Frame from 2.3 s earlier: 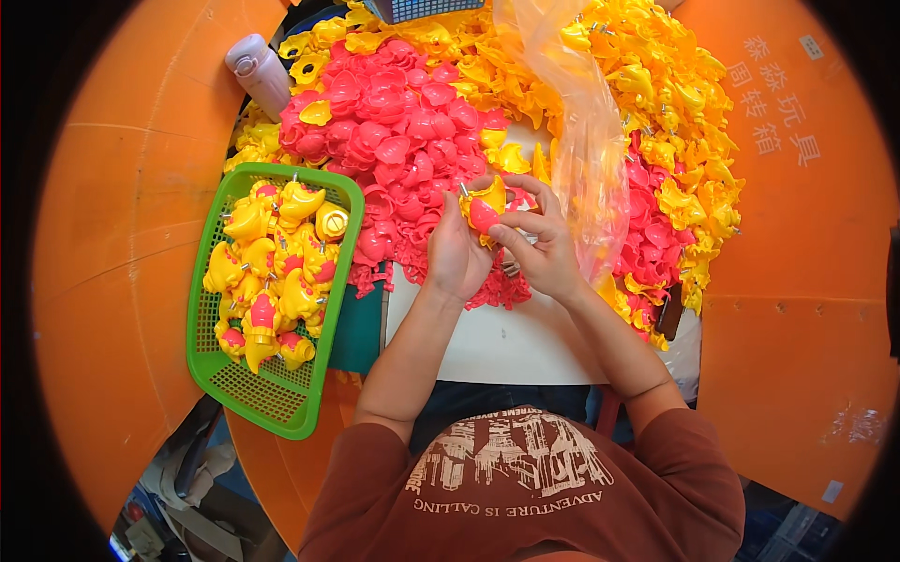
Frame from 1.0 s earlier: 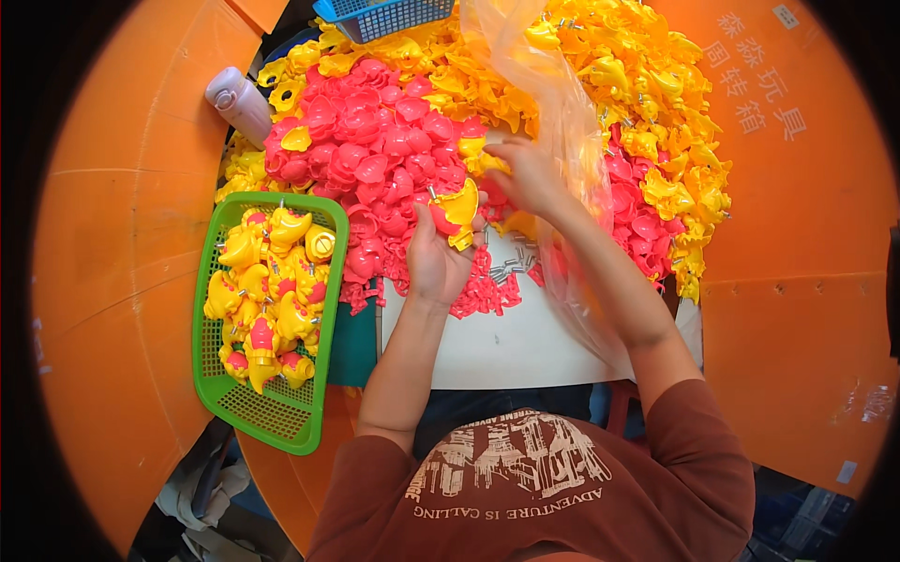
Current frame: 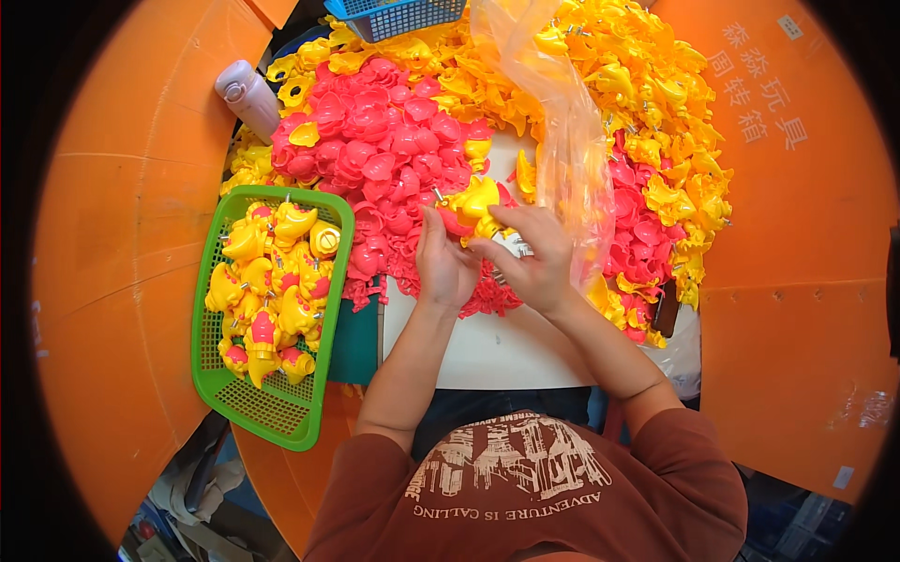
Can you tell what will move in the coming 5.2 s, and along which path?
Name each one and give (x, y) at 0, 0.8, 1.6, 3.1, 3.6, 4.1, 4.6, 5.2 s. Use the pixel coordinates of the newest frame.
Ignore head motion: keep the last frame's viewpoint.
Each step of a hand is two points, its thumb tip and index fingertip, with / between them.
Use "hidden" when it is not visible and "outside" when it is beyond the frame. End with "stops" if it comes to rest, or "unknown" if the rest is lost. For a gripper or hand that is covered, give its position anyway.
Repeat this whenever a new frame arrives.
yellow and pink toy dinosaur body: (463, 218) (477, 230) (480, 235) (464, 220) (451, 209) (464, 216) (475, 226) (474, 226)
yellow plastic toy half-shell: (477, 200) (480, 221) (481, 226) (469, 211) (513, 226) (514, 240) stops
left hand: (420, 208)/(458, 188) (432, 211)/(467, 194) (444, 215)/(478, 198) (449, 209)/(457, 188) (421, 198)/(441, 191) (433, 200)/(457, 192) (451, 211)/(473, 196) (448, 206)/(473, 199)
right hand: (484, 243)/(498, 205) (481, 269)/(485, 208) (485, 276)/(488, 219) (477, 243)/(474, 193) (508, 229)/(508, 203) (508, 225)/(507, 220) (495, 215)/(494, 205) (488, 204)/(485, 186)

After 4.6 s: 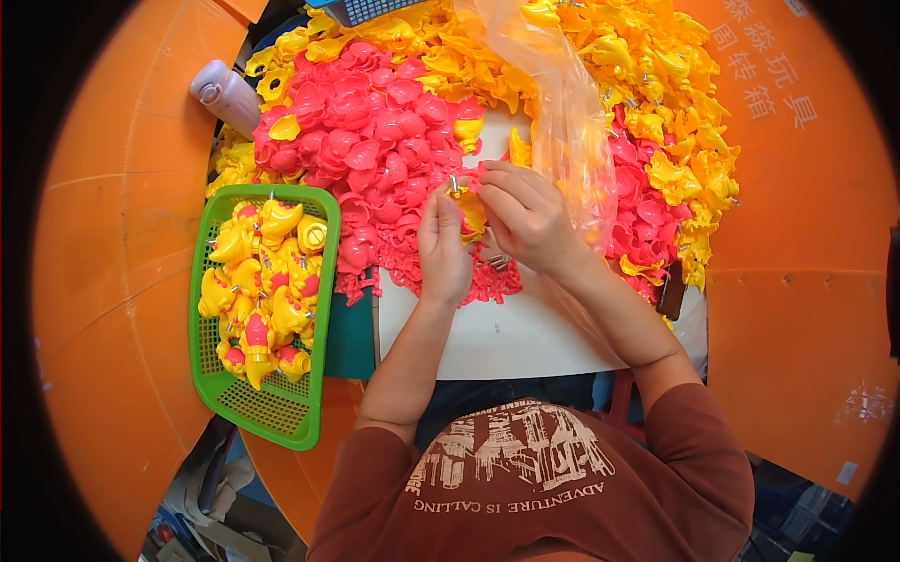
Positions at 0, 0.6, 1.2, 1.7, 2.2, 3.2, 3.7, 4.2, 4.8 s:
yellow plastic toy half-shell: (510, 223) (510, 223) (481, 207) (470, 203) (470, 204) (479, 201) stops
left hand: (441, 196)/(465, 178) (438, 191)/(464, 182) (433, 192)/(460, 177) (439, 197)/(464, 174) (436, 200)/(461, 176) (442, 196)/(463, 172) (459, 201)/(462, 171) (461, 204)/(465, 172) (469, 204)/(467, 174)
right hand: (488, 199)/(486, 188) (481, 187)/(477, 168) (492, 232)/(488, 180) (479, 235)/(472, 185) (475, 238)/(465, 189) (485, 253)/(471, 177) (483, 250)/(470, 178) unknown

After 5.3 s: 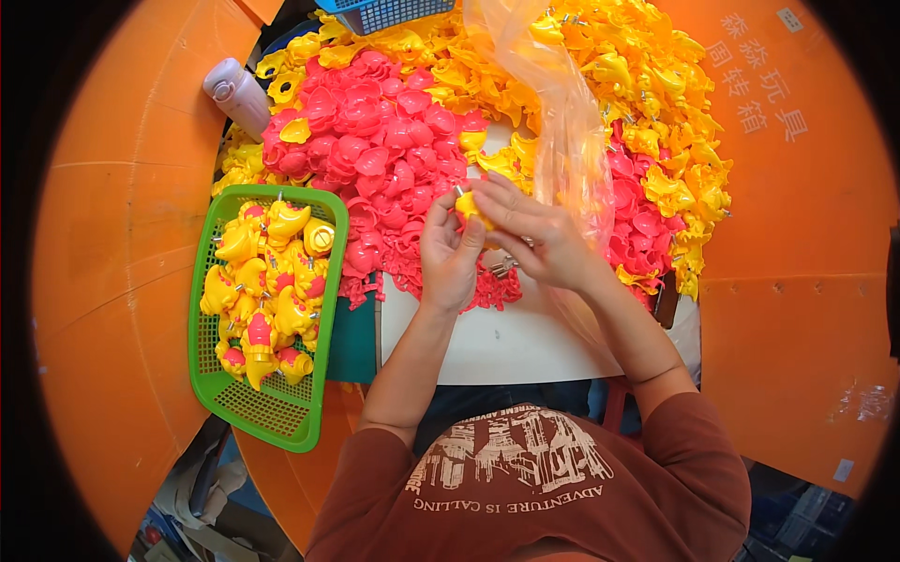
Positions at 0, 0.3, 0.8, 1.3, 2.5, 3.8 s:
yellow and pink toy dinosaur body: (471, 209) (491, 211) (496, 214) (493, 222) stops
yellow plastic toy half-shell: (472, 205) (495, 217) (506, 214) (504, 224) (498, 226) (494, 232)
left hand: (474, 215)/(468, 187) (501, 229)/(477, 187) (516, 244)/(488, 195) (513, 247)/(479, 207) (498, 232)/(488, 188) (478, 234)/(479, 193)
right hand: (497, 231)/(476, 194) (515, 204)/(516, 162) (502, 239)/(511, 167) (490, 256)/(509, 179) (514, 196)/(498, 180) (512, 208)/(500, 184)

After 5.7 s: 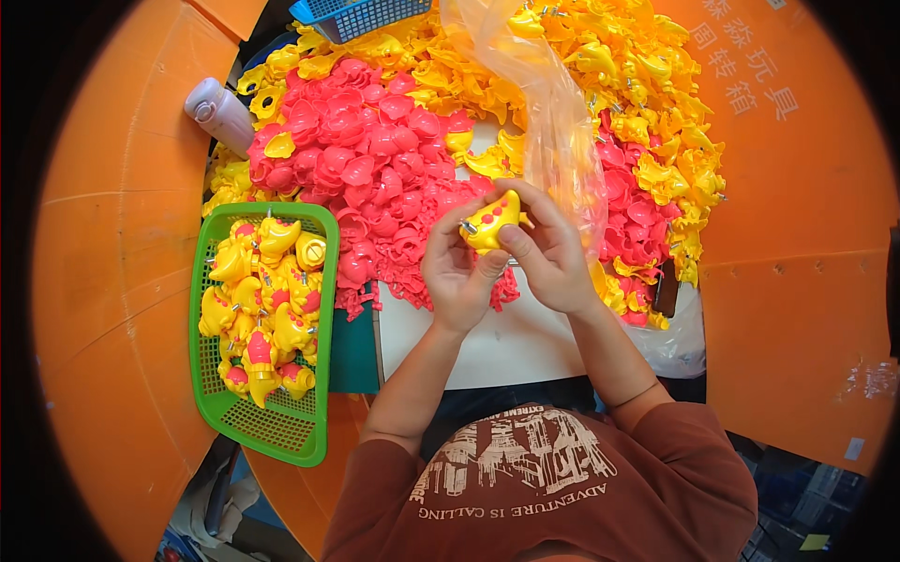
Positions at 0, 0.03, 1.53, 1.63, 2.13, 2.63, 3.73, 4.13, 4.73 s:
yellow plastic toy half-shell: (495, 230) (495, 230) (502, 220) (500, 219) (483, 215) (485, 203) (482, 206) (487, 206) (494, 204)
left hand: (503, 254)/(471, 205) (508, 252)/(471, 203) (496, 242)/(481, 199) (490, 236)/(475, 199) (457, 215)/(469, 202) (478, 218)/(467, 199) (479, 231)/(460, 202) (482, 230)/(457, 196) (484, 226)/(462, 198)
right hand: (506, 222)/(497, 190) (504, 222)/(496, 187) (511, 250)/(497, 199) (508, 251)/(494, 199) (474, 254)/(469, 204) (502, 211)/(479, 210) (503, 220)/(489, 188) (510, 217)/(494, 191) (513, 197)/(490, 183)

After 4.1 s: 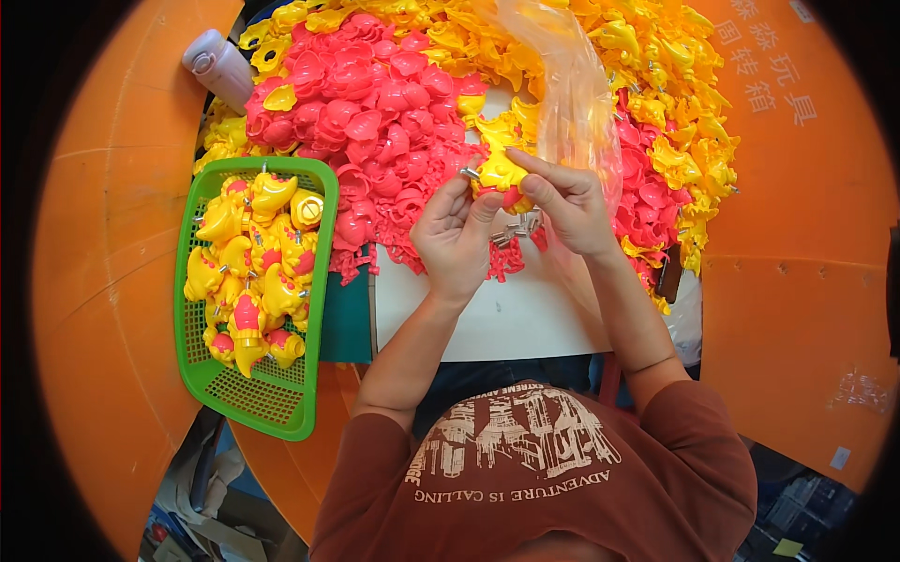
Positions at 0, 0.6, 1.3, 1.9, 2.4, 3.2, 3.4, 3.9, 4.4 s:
yellow and pink toy dinosaur body: (501, 177) (504, 181) (497, 173) (474, 161) (458, 189) (226, 256) stops
yellow plastic toy half-shell: (502, 170) (509, 169) (498, 166) (476, 158) (473, 186) hidden hidden hidden hidden
yellow plastic toy half-shell: hidden hidden hidden hidden hidden (584, 150) (467, 172) (476, 191) (489, 203)
small metal pin: hidden hidden hidden hidden hidden hidden hidden (519, 179) (502, 187)
left hand: (496, 194)/(471, 157) (498, 190)/(476, 160) (500, 193)/(471, 156) (459, 172)/(454, 158) (467, 213)/(447, 186) (503, 173)/(516, 150) (467, 171)/(464, 148) (473, 193)/(472, 174) (493, 202)/(492, 179)
right hand: (525, 184)/(509, 156) (530, 163)/(504, 148) (519, 181)/(509, 145) (497, 176)/(492, 181) (503, 169)/(486, 171) (587, 193)/(590, 175) (530, 190)/(528, 166) (522, 189)/(511, 176) (508, 193)/(499, 183)

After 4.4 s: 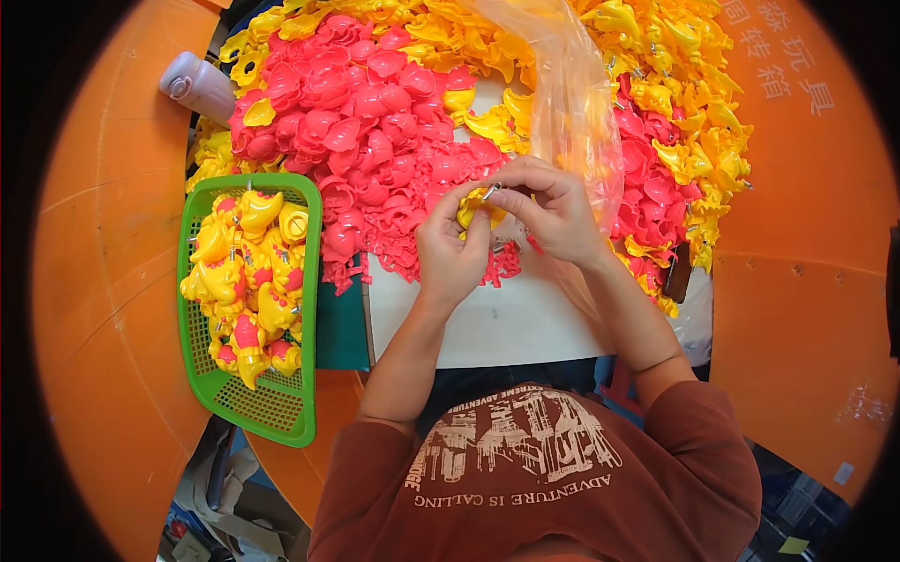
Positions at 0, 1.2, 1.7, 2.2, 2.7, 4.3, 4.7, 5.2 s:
yellow plastic toy half-shell: (478, 208) (409, 184) (427, 184) (435, 189) (449, 193) (456, 200) (461, 201) (425, 187)
small metal pin: (491, 191) (380, 169) (399, 168) (407, 170) (422, 173) (450, 178) (449, 177) (398, 176)
left hand: (483, 206)/(482, 182) (405, 183)/(403, 169) (424, 183)/(423, 169) (431, 187)/(430, 173) (448, 192)/(444, 177) (465, 196)/(459, 181) (469, 202)/(465, 186) (433, 187)/(422, 173)
right hand: (498, 197)/(488, 186) (498, 189)/(507, 183) (458, 150)/(472, 153) (303, 65)/(301, 50) (512, 159)/(511, 156) (475, 190)/(465, 173) (475, 193)/(462, 184) (493, 149)/(488, 137)

